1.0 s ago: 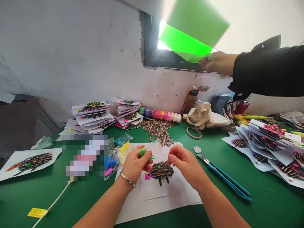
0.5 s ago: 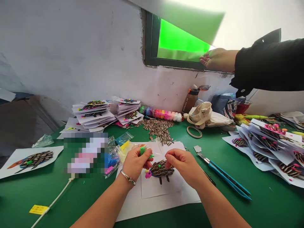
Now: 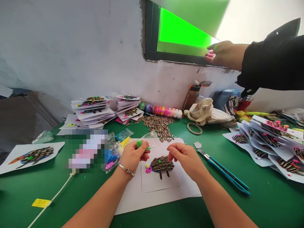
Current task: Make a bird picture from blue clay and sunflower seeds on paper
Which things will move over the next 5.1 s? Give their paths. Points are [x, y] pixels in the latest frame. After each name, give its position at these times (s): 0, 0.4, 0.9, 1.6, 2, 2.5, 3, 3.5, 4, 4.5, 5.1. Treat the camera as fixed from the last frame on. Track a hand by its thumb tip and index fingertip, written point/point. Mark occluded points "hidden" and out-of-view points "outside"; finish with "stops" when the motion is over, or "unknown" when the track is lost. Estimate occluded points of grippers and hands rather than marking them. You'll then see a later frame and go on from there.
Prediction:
right hand: [169, 148]/[169, 153] [170, 147]/[167, 150] [172, 146]/[169, 148] [168, 150]/[170, 153] [168, 151]/[169, 158] [172, 151]/[172, 154] [173, 159]/[170, 160] [173, 161]/[169, 162] [176, 160]/[169, 160] [176, 162]/[168, 161] [174, 161]/[170, 162]

